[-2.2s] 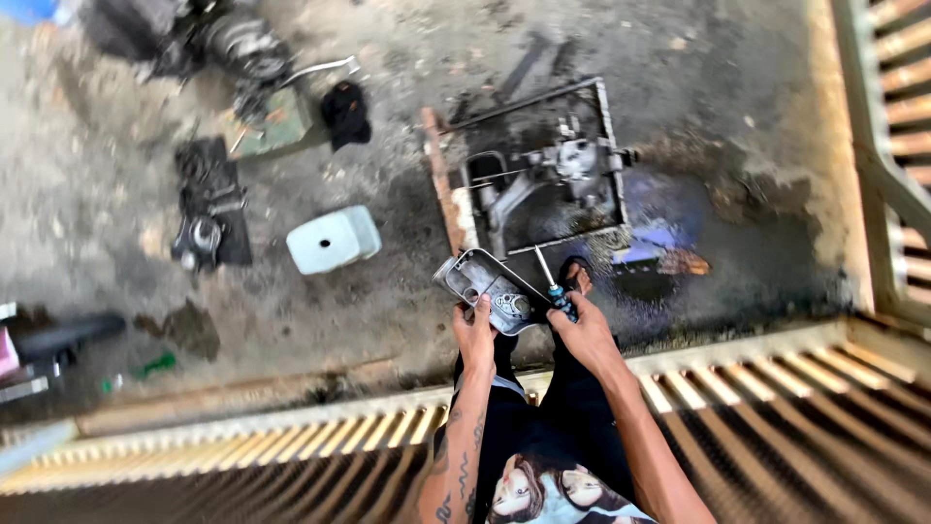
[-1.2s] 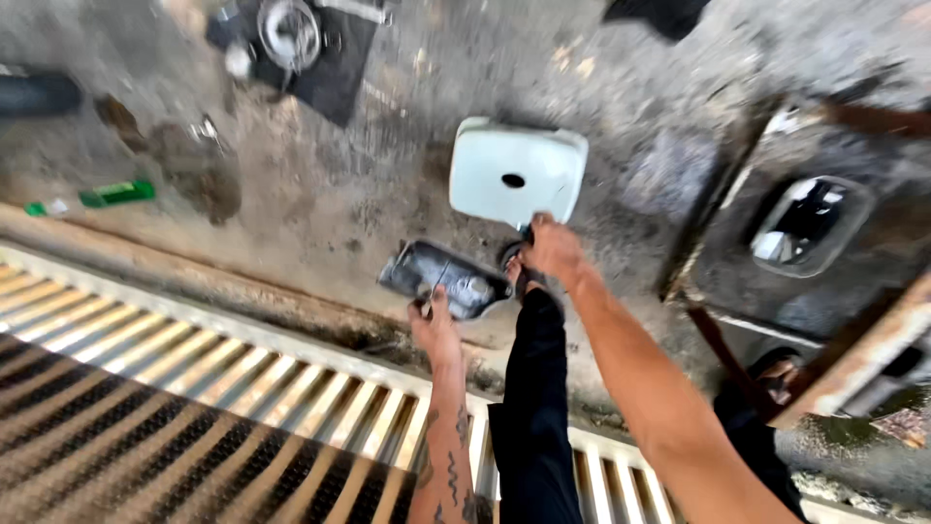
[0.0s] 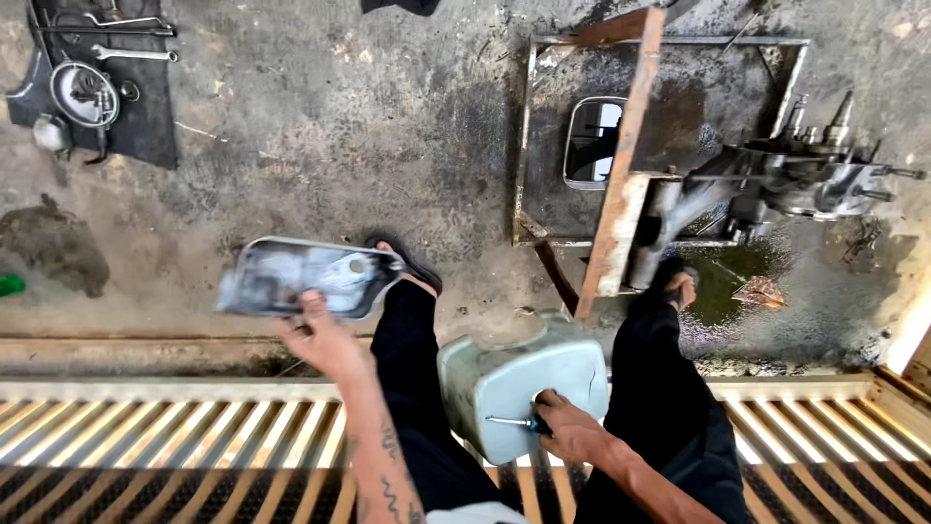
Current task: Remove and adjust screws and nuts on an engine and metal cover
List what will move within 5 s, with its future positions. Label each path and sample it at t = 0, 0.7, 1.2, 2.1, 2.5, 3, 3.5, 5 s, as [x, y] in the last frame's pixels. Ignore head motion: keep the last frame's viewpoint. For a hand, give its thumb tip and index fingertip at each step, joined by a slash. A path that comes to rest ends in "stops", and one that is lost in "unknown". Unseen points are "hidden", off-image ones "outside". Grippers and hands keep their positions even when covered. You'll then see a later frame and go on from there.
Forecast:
gray cast metal cover: [310, 278] [635, 360] [695, 360] [746, 254] [779, 249] [773, 239] [767, 245] [749, 278]
blue-handled screwdriver: [532, 424] hidden hidden [558, 351] [590, 320] hidden hidden [783, 320]
pale blue plastic stool: [529, 393] [643, 371] [617, 386] [590, 335] [596, 339] [563, 334] [595, 340] [610, 333]
left hand: [309, 296]/[280, 303] [636, 371]/[608, 351] [689, 365]/[667, 340] [739, 264]/[726, 245] [774, 261]/[755, 237] [765, 245]/[747, 229] [750, 257]/[742, 237] [744, 293]/[722, 261]
right hand: [543, 438]/[536, 419] [599, 408]/[604, 389] [559, 402]/[562, 395] [561, 359]/[563, 354] [595, 325]/[598, 324] [578, 334]/[591, 324] [559, 339]/[553, 330] [771, 335]/[767, 332]

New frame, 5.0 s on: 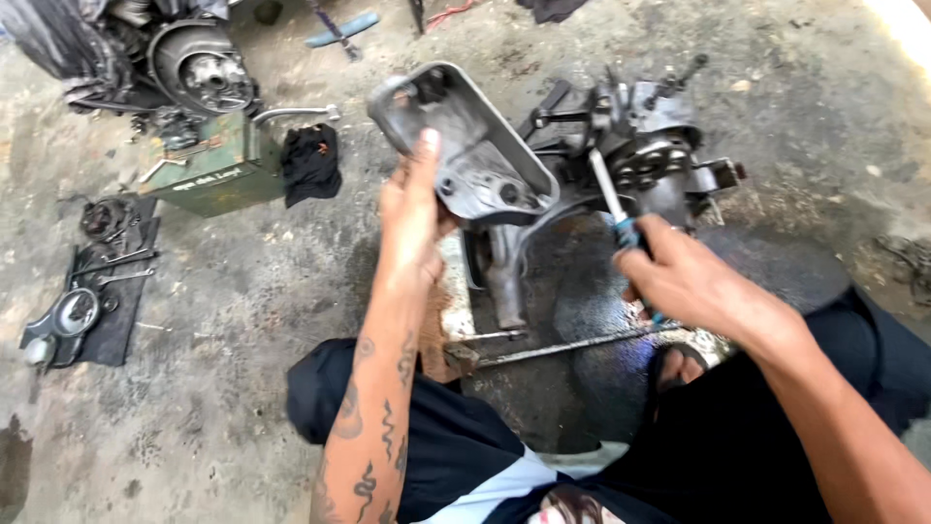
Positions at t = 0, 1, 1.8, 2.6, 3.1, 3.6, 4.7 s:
gray cast metal cover: [465, 144] [371, 135] [395, 142] [386, 139] [384, 139] [387, 141] [433, 153]
blue-handled screwdriver: [623, 230] [446, 257] [501, 242] [461, 292] [444, 272] [456, 285] [476, 296]
left hand: [430, 136]/[441, 150] [337, 144]/[347, 169] [364, 146]/[373, 154] [351, 141]/[362, 167] [351, 142]/[364, 168] [354, 143]/[366, 164] [403, 149]/[402, 173]
right hand: [621, 256]/[630, 265] [424, 289]/[463, 247] [506, 254]/[519, 249] [466, 288]/[462, 300] [457, 291]/[469, 273] [463, 324]/[453, 262] [487, 356]/[468, 284]

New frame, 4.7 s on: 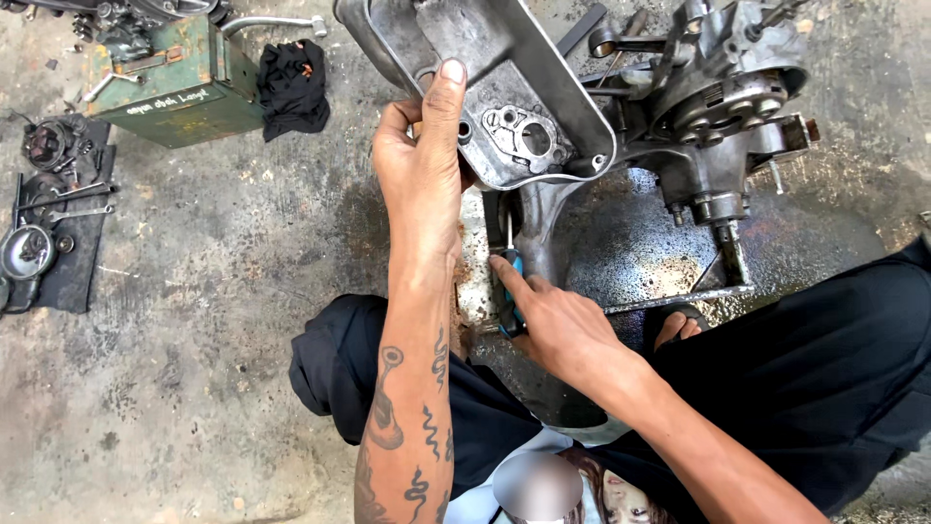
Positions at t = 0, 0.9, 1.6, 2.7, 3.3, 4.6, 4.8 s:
gray cast metal cover: [487, 84] [630, 12] [458, 155] [455, 191] stops
blue-handled screwdriver: [512, 274] [522, 290] [522, 290] [522, 290] [522, 290] hidden hidden
left hand: [449, 75]/[441, 111] [595, 12]/[562, 59] [429, 145]/[433, 151] [422, 180]/[406, 170] [741, 25]/outside [729, 32]/[733, 21] [726, 33]/[728, 24]
right hand: [519, 342]/[499, 256] [800, 6]/[827, 24] [744, 7]/[776, 36] [746, 5]/[770, 35] [789, 19]/[758, 2] [766, 18]/[764, 16] [763, 6]/outside

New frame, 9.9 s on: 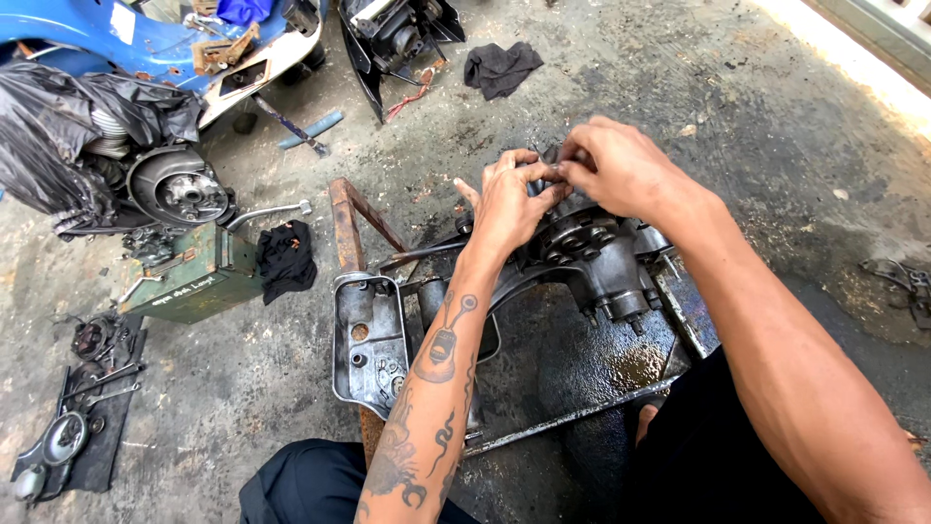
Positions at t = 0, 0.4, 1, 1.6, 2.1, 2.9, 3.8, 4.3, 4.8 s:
small metal bolt: hidden hidden hidden hidden hidden [597, 185] [603, 175] [569, 151] [415, 352]
small metal nut: hidden hidden hidden hidden hidden hidden hidden [494, 162] [333, 403]
left hand: [564, 187]/[563, 178] [566, 187]/[565, 177] [561, 192]/[564, 180] [559, 192]/[564, 178] [563, 192]/[566, 177] [556, 195]/[563, 182] [569, 184]/[568, 175] [498, 175]/[490, 164] [346, 410]/[331, 397]
right hand: [562, 167]/[566, 165] [564, 164]/[575, 164] [565, 166]/[578, 163] [561, 171]/[565, 156] [602, 134]/[586, 148] [591, 178]/[588, 197] [595, 164]/[595, 174] [567, 138]/[573, 152] [417, 366]/[418, 341]

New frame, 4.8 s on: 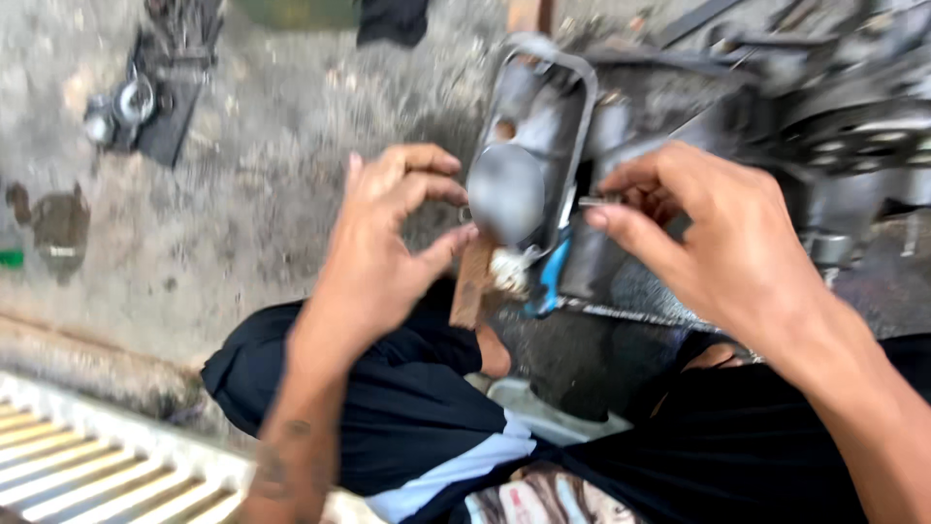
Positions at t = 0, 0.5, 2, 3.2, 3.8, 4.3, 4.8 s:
small metal bolt: [596, 201] [472, 293] [473, 285] [457, 287] [459, 288] [464, 293] [446, 294]
small metal nut: [465, 214] [463, 275] [452, 286] [441, 277] [437, 280] hidden hidden
left hand: [476, 229]/[467, 206] [464, 287]/[458, 265] [452, 299]/[452, 278] [446, 282]/[442, 266] [434, 287]/[438, 268] [435, 290]/[439, 274] [422, 295]/[423, 273]
right hand: [591, 221]/[606, 189] [474, 314]/[489, 293] [474, 297]/[481, 275] [457, 297]/[466, 282] [458, 299]/[468, 286] [462, 303]/[471, 292] [463, 306]/[467, 290]

